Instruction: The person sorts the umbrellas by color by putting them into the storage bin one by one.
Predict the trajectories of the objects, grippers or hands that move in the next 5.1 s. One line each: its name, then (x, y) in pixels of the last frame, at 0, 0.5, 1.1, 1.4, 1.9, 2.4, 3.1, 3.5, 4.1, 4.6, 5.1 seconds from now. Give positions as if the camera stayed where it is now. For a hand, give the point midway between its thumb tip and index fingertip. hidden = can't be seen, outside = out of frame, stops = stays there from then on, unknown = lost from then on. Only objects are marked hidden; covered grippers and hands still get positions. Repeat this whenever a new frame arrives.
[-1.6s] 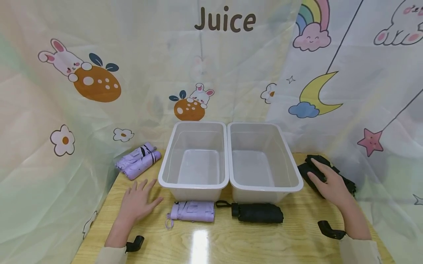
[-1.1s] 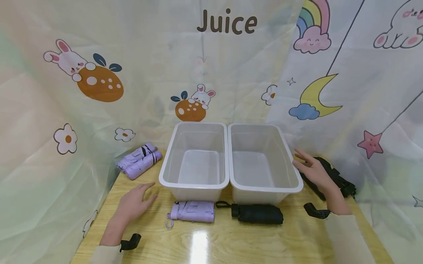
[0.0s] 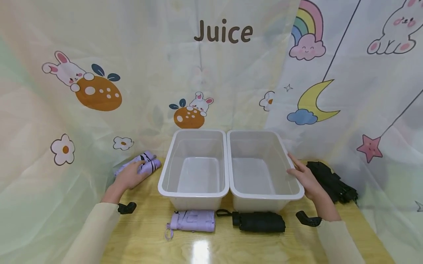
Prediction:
purple folded umbrella: (145, 170) (145, 169) (146, 172) (146, 172) (144, 173) (142, 157) (175, 138) (195, 139) (204, 146) (205, 153) (204, 157)
left hand: (147, 167) (148, 170) (152, 171) (149, 172) (147, 173) (145, 158) (181, 141) (199, 142) (207, 149) (208, 157) (208, 161)

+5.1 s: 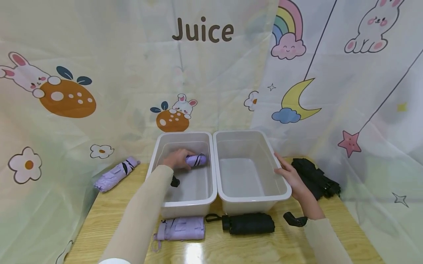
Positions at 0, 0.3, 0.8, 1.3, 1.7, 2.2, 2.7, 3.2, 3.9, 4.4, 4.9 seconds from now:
purple folded umbrella: (116, 175) (116, 175) (116, 175) (116, 175) (116, 175) (113, 175) (119, 177) (119, 183) (128, 164) (168, 156) (183, 158)
left hand: (195, 165) (194, 165) (194, 158) (162, 134) (122, 153) (118, 168) (125, 175) (126, 180) (135, 159) (174, 151) (189, 156)

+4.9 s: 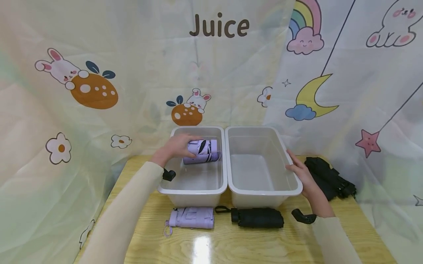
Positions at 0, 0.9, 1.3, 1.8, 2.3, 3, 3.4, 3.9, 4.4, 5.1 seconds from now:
purple folded umbrella: (196, 147) (201, 158) (201, 161) (200, 162) (200, 164) (198, 168) stops
left hand: (201, 149) (204, 161) (205, 163) (205, 164) (204, 164) (201, 138) (186, 161) (184, 212) (196, 223) (208, 229)

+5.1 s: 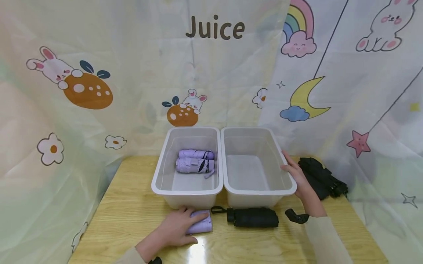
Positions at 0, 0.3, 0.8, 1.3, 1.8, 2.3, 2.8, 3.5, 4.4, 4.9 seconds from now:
flat purple folded umbrella: (191, 223) (190, 228) (187, 226) (179, 176) (191, 150) (196, 149) (197, 150) stops
left hand: (204, 230) (203, 229) (203, 227) (193, 178) (202, 149) (206, 148) (206, 151) (207, 155) (205, 153) (192, 140)

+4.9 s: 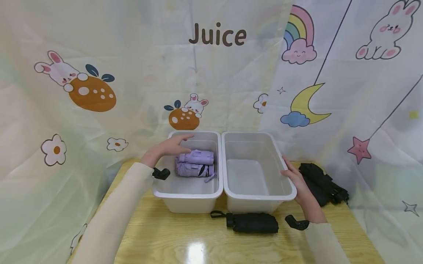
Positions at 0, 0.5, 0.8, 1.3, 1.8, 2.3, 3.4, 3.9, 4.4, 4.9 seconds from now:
black folded umbrella: (317, 191) (317, 191) (317, 191) (317, 191) (317, 191) (317, 191) (307, 189) (309, 187) (317, 166) (293, 142)
left hand: (193, 143) (169, 153) (166, 158) (167, 154) stops
right hand: (284, 163) (284, 163) (284, 162) (285, 162) (285, 160) (302, 165) (302, 186) (304, 183) (310, 164) (286, 141)

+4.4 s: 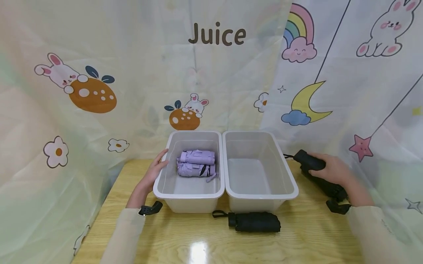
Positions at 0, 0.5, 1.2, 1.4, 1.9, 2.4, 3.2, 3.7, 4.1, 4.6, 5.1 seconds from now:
black folded umbrella: (318, 165) (294, 141) (254, 145) (253, 146) (249, 152) (246, 158) (244, 161) stops
right hand: (312, 162) (287, 140) (248, 145) (247, 146) (244, 153) (242, 160) (241, 162) (244, 157) (257, 142) (292, 142) (317, 162)

